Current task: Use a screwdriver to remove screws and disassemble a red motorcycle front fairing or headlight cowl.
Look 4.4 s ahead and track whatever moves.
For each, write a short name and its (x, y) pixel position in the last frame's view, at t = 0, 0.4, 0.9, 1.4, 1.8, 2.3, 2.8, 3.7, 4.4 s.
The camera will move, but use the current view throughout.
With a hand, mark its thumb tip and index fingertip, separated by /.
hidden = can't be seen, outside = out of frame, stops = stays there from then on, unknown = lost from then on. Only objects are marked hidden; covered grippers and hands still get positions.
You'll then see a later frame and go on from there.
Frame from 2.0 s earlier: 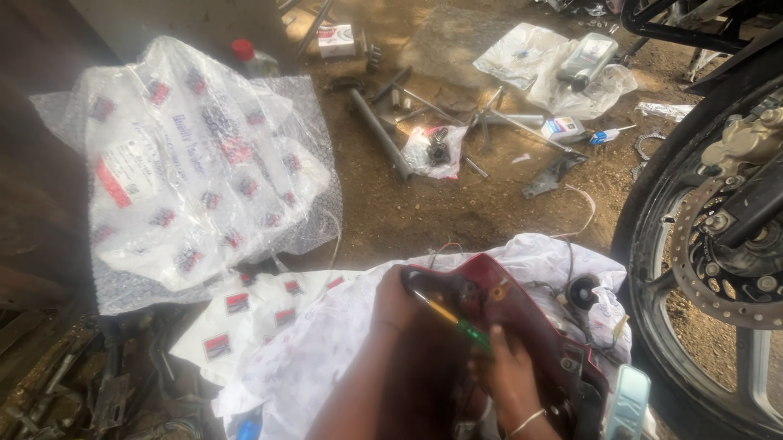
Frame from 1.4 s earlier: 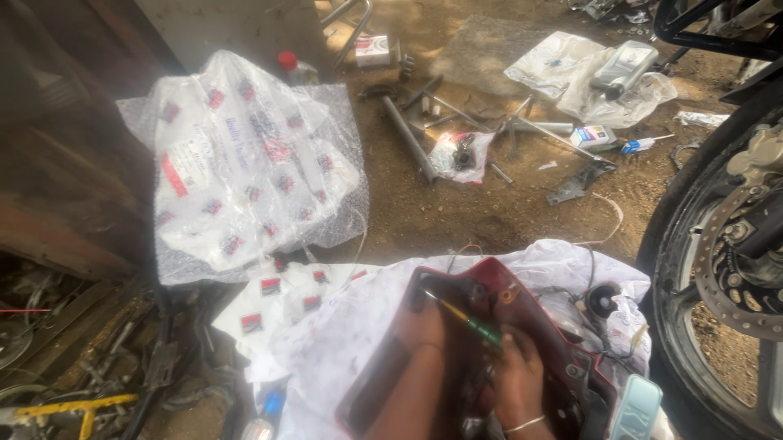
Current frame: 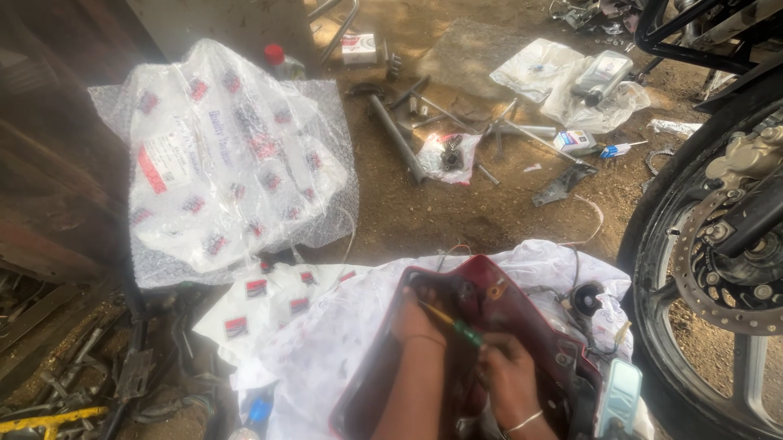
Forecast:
green and yellow screwdriver: (456, 324) (474, 324) (473, 325) (478, 328) (469, 333) (470, 337) (465, 344) (440, 306) (458, 308)
red headlight cowl: (508, 364) (514, 367) (505, 362) (507, 361) (499, 371) (514, 369) (508, 376) (506, 377) (519, 397)
dark tinted visor: (410, 354) (419, 352) (408, 357) (408, 355) (402, 364) (431, 366) (426, 374) (416, 377) (422, 381)
left hand: (407, 289)/(418, 287) (409, 287)/(419, 280) (409, 287)/(418, 285) (401, 285)/(407, 291) (330, 325)/(318, 331) (424, 297)/(400, 260) (400, 294)/(397, 276) (401, 277)/(403, 297) (428, 267)/(429, 298)
right hand: (484, 350)/(484, 342) (508, 346)/(507, 337) (510, 337)/(509, 327) (508, 333)/(509, 324) (502, 339)/(503, 330) (504, 339)/(501, 329) (482, 337)/(491, 323) (431, 322)/(445, 309) (446, 319)/(454, 308)

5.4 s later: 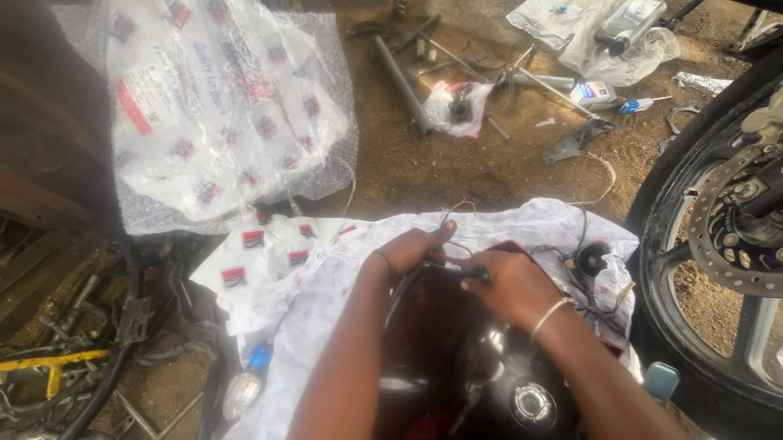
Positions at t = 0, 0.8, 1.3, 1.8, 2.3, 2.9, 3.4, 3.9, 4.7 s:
green and yellow screwdriver: (471, 273) (475, 260) (485, 263) (554, 307) (559, 285) (674, 158) (551, 216) (497, 241) (488, 355)
red headlight cowl: (520, 361) (519, 351) (524, 343) (535, 353) (525, 355) (526, 363) (549, 339) (544, 339) (502, 364)
dark tinted visor: (426, 346) (421, 345) (419, 341) (432, 352) (439, 349) (413, 314) (360, 262) (367, 279) (397, 268)
left hand: (450, 225)/(443, 265) (414, 278)/(414, 289) (403, 284)/(424, 303) (433, 281)/(433, 294) (439, 288)/(452, 295) (431, 318)/(435, 305) (462, 314)/(457, 292) (462, 348)/(451, 287) (428, 270)/(429, 271)
right hand: (465, 287)/(465, 268) (476, 273)/(485, 256) (483, 271)/(489, 261) (482, 311)/(464, 283) (466, 301)/(444, 283) (482, 217)/(479, 200) (430, 202)/(419, 160) (411, 270)/(406, 250) (487, 279)/(488, 280)

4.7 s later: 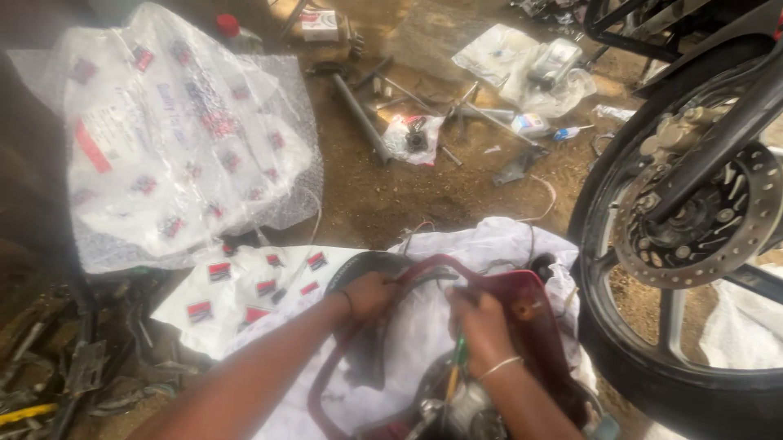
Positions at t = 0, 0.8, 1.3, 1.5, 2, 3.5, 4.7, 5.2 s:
green and yellow screwdriver: (458, 364) (437, 333) (426, 317) stops
red headlight cowl: (471, 373) (501, 369) (490, 379) (489, 371) (487, 368) (492, 336) (494, 351) (497, 350)
left hand: (398, 286)/(399, 288) (448, 288)/(447, 300) (441, 292)/(441, 292) (422, 291)/(421, 292) (407, 306)/(400, 301) (387, 303)/(384, 297) (401, 317)/(389, 322) (412, 288)/(395, 285)
right hand: (452, 290)/(453, 291) (484, 282)/(475, 286) (518, 272)/(508, 274) (599, 235)/(582, 246) (529, 334)/(535, 323) (531, 322)/(541, 324) (541, 324)/(550, 325) (550, 327)/(552, 332)

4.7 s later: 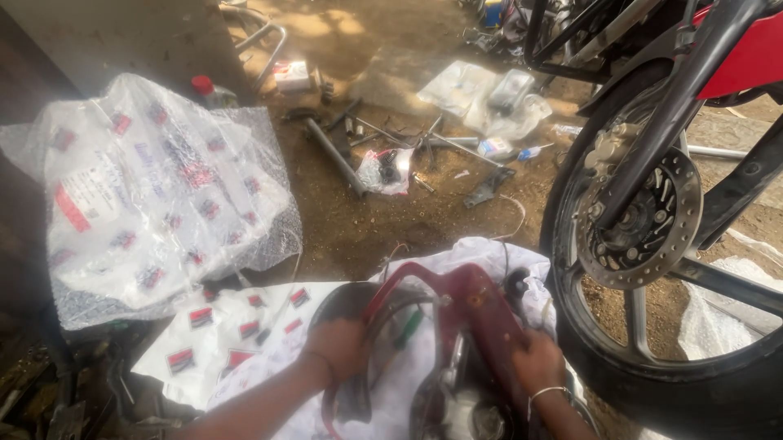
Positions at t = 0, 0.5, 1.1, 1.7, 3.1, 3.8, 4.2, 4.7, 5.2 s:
red headlight cowl: (462, 367) (465, 365) (476, 366) (475, 364) (466, 364) (469, 357) (474, 352) (479, 353) (475, 361)
left hand: (367, 342)/(357, 347) (375, 312)/(362, 311) (407, 310)/(399, 302) (404, 309)/(399, 304) (405, 335)/(412, 295) (410, 331)/(416, 306) (416, 330)/(427, 297) (418, 341)/(423, 323) (407, 353)/(415, 328)
right hand: (509, 335)/(518, 336) (517, 337)/(520, 342) (442, 290)/(452, 249) (470, 307)/(440, 263) (428, 310)/(415, 301) (428, 313)/(420, 302) (436, 309)/(417, 307) (459, 325)/(425, 317) (445, 326)/(422, 321)

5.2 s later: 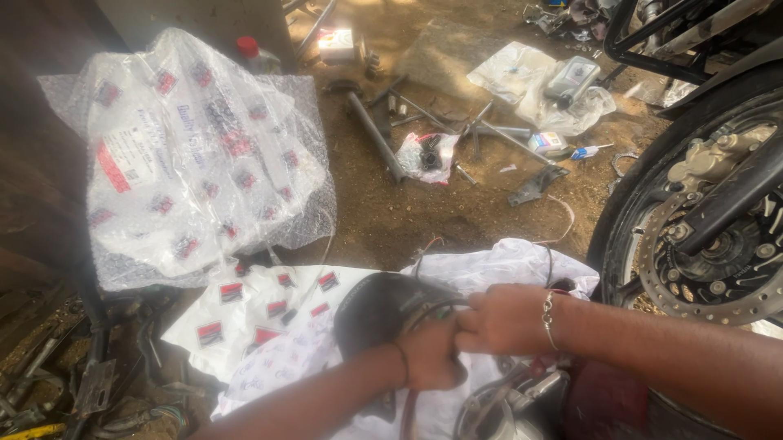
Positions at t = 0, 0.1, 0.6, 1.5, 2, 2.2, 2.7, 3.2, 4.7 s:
red headlight cowl: (536, 389) (535, 390) (524, 387) (531, 390) (525, 396) (518, 391) (517, 392) (511, 383) (506, 392)
left hand: (458, 368)/(467, 339) (457, 369)/(465, 337) (449, 315)/(467, 323) (451, 323)/(462, 334) (451, 322)/(462, 325) (444, 316)/(453, 318) (438, 313)/(447, 315) (438, 311)/(447, 313) (446, 310)/(455, 307)
right hand: (502, 343)/(478, 335) (498, 341)/(476, 334) (456, 346)/(469, 330) (443, 397)/(428, 379) (488, 310)/(490, 302) (530, 301)/(516, 290) (537, 292)/(521, 284) (526, 294)/(523, 279) (537, 321)/(543, 288)

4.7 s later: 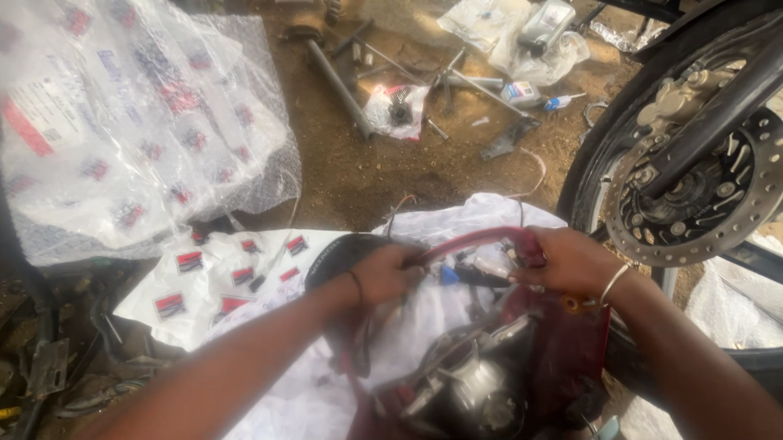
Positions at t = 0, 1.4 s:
red headlight cowl: (483, 348) (543, 244)
dark tinted visor: (343, 271) (274, 116)
left hand: (423, 272)/(431, 268) (231, 137)/(237, 138)
right hand: (514, 277)/(519, 243) (643, 330)/(635, 335)

